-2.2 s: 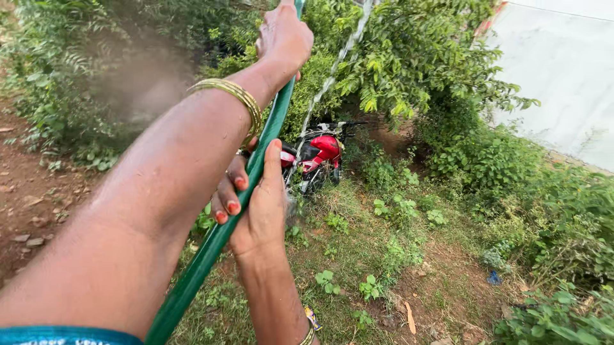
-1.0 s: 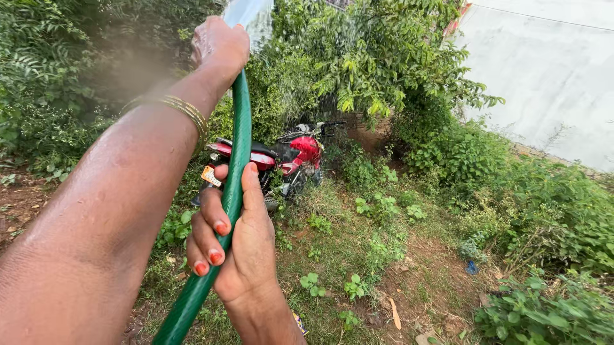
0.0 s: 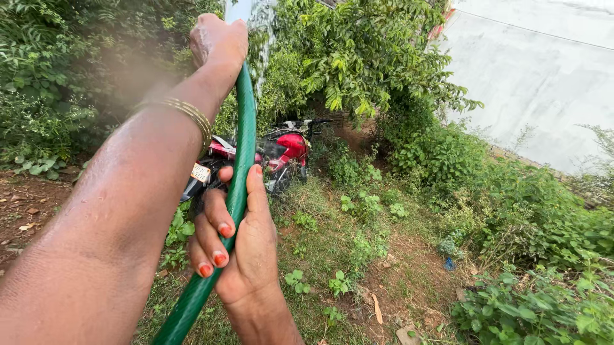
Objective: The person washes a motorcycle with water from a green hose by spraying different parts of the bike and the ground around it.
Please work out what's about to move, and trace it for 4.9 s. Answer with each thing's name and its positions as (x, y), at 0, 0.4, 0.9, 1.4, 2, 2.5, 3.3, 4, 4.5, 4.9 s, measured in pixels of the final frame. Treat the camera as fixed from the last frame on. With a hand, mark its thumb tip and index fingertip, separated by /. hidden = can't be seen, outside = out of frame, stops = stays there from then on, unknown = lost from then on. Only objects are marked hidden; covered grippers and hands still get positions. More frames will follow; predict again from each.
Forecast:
green garden hose: (240, 182) (236, 180) (234, 188) (235, 194) (237, 196) (237, 204) (231, 208) (230, 208) (225, 208) (231, 214)
left hand: (236, 24)/(227, 31) (229, 31)/(223, 39) (235, 50)/(232, 56) (237, 66)/(225, 67) (243, 65)/(232, 69) (238, 69)/(227, 72) (232, 82)/(220, 82) (236, 85)/(225, 89) (229, 85)/(222, 87) (230, 87)/(217, 87)
right hand: (263, 171)/(224, 176) (258, 175)/(222, 180) (258, 184)/(222, 189) (257, 192)/(222, 198) (261, 191)/(225, 198) (260, 198)/(227, 205) (254, 202)/(220, 212) (255, 203)/(220, 213) (254, 204)/(221, 220) (258, 202)/(222, 215)

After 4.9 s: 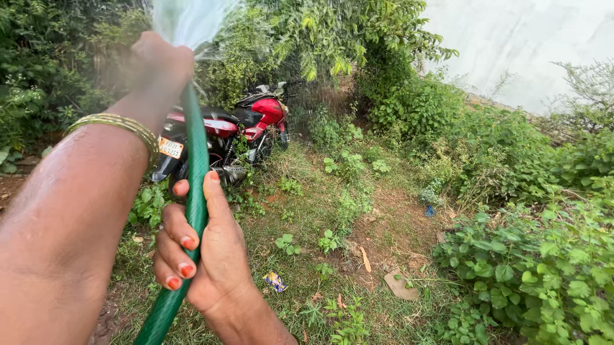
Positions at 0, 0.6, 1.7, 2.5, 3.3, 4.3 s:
green garden hose: (197, 192) (193, 188) (188, 189) (184, 191) (192, 195) (209, 184)
left hand: (177, 54)/(163, 56) (153, 26)/(140, 27) (146, 34)/(138, 37) (150, 44)/(123, 40) (163, 55)/(155, 66) (176, 40)/(188, 58)
right hand: (218, 175)/(179, 193) (200, 159)/(160, 178) (197, 164)/(160, 185) (200, 169)/(163, 191) (207, 174)/(169, 196) (224, 177)/(184, 197)

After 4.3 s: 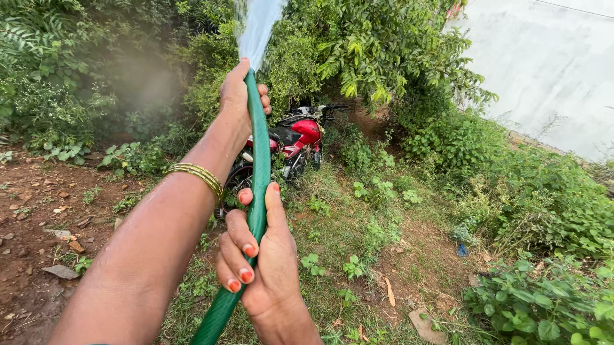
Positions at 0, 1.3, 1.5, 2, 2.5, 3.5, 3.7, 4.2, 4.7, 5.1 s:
green garden hose: (259, 192) (261, 200) (260, 199) (264, 201) (266, 203) (240, 173) (241, 166) (246, 162) (253, 169) (254, 172)
left hand: (244, 59)/(250, 75) (253, 68)/(256, 83) (253, 71)/(257, 84) (259, 79)/(261, 93) (263, 77)/(263, 91) (256, 36)/(253, 48) (254, 36)/(253, 48) (254, 27)/(246, 34) (268, 39)/(257, 44) (269, 49)/(263, 55)
right hand: (280, 187)/(245, 201) (280, 199)/(248, 209) (279, 199)/(247, 211) (284, 201)/(252, 211) (288, 203)/(255, 212) (270, 155)/(236, 166) (269, 150)/(238, 159) (275, 144)/(245, 154) (281, 155)/(252, 165) (282, 159)/(254, 169)

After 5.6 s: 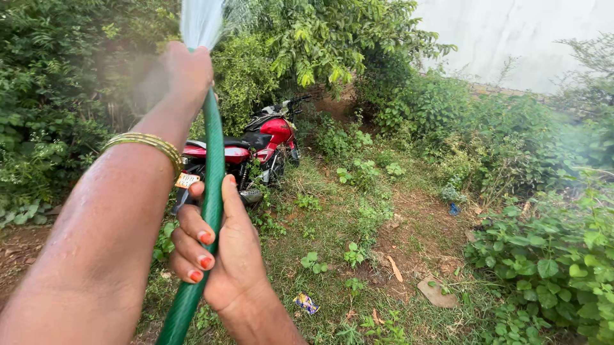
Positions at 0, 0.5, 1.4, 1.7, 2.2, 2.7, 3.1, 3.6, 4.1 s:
green garden hose: (213, 196) (213, 198) (196, 218) (195, 221) (198, 223) (233, 221) (233, 223) (239, 227) (237, 231)
left hand: (204, 48)/(198, 61) (201, 55)/(190, 64) (174, 79)/(175, 83) (173, 72)/(172, 80) (175, 88)/(177, 97) (208, 90)/(199, 98) (205, 92)/(197, 100) (204, 95)/(194, 102) (202, 100)/(194, 106)
right hand: (233, 178)/(197, 195) (231, 191)/(197, 203) (213, 208)/(178, 225) (213, 207)/(176, 226) (213, 211)/(175, 231) (242, 210)/(208, 228) (239, 208)/(204, 229) (239, 211)/(205, 233) (240, 213)/(207, 235)

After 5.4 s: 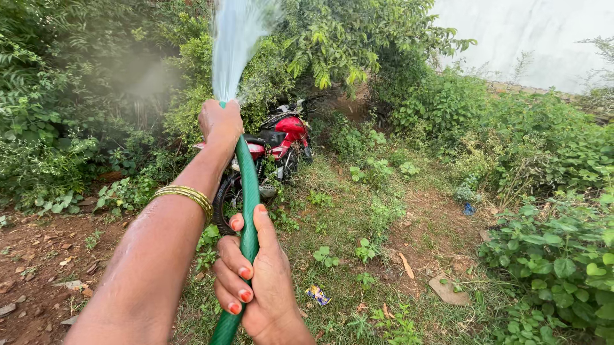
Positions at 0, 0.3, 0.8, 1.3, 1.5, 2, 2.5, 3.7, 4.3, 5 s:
green garden hose: (250, 218) (249, 220) (248, 223) (249, 224) (247, 226) (245, 228) (243, 230) (304, 205) (318, 207) (293, 186)
left hand: (232, 103)/(227, 112) (230, 104)/(226, 113) (230, 107)/(224, 115) (231, 108)/(227, 118) (229, 112)/(230, 125) (226, 115)/(230, 128) (225, 118)/(228, 130) (302, 103)/(296, 111) (309, 93)/(301, 102) (296, 56)/(286, 63)
right hand: (266, 208)/(236, 227) (264, 209)/(235, 228) (264, 211)/(235, 231) (266, 216)/(238, 235) (265, 218)/(237, 238) (263, 218)/(234, 240) (261, 220)/(234, 241) (317, 206)/(287, 220) (328, 197)/(299, 212) (312, 175)/(283, 188)

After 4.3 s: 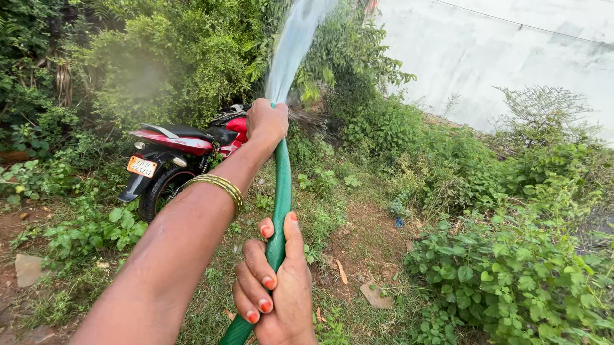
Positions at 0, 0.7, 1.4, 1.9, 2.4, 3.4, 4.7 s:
green garden hose: (280, 222) (258, 199) (231, 232) (225, 241) (228, 246) (201, 244) (213, 246)
left hand: (281, 104)/(271, 111) (274, 65)/(261, 70) (213, 108)/(199, 109) (196, 116)/(182, 120) (191, 121)/(178, 128) (156, 122)/(146, 130) (169, 132)/(164, 143)
right hand: (297, 217)/(267, 231) (284, 192)/(253, 205) (258, 230)/(232, 250) (260, 236)/(234, 260) (259, 239)/(238, 267) (223, 237)/(195, 266) (223, 235)/(196, 265)

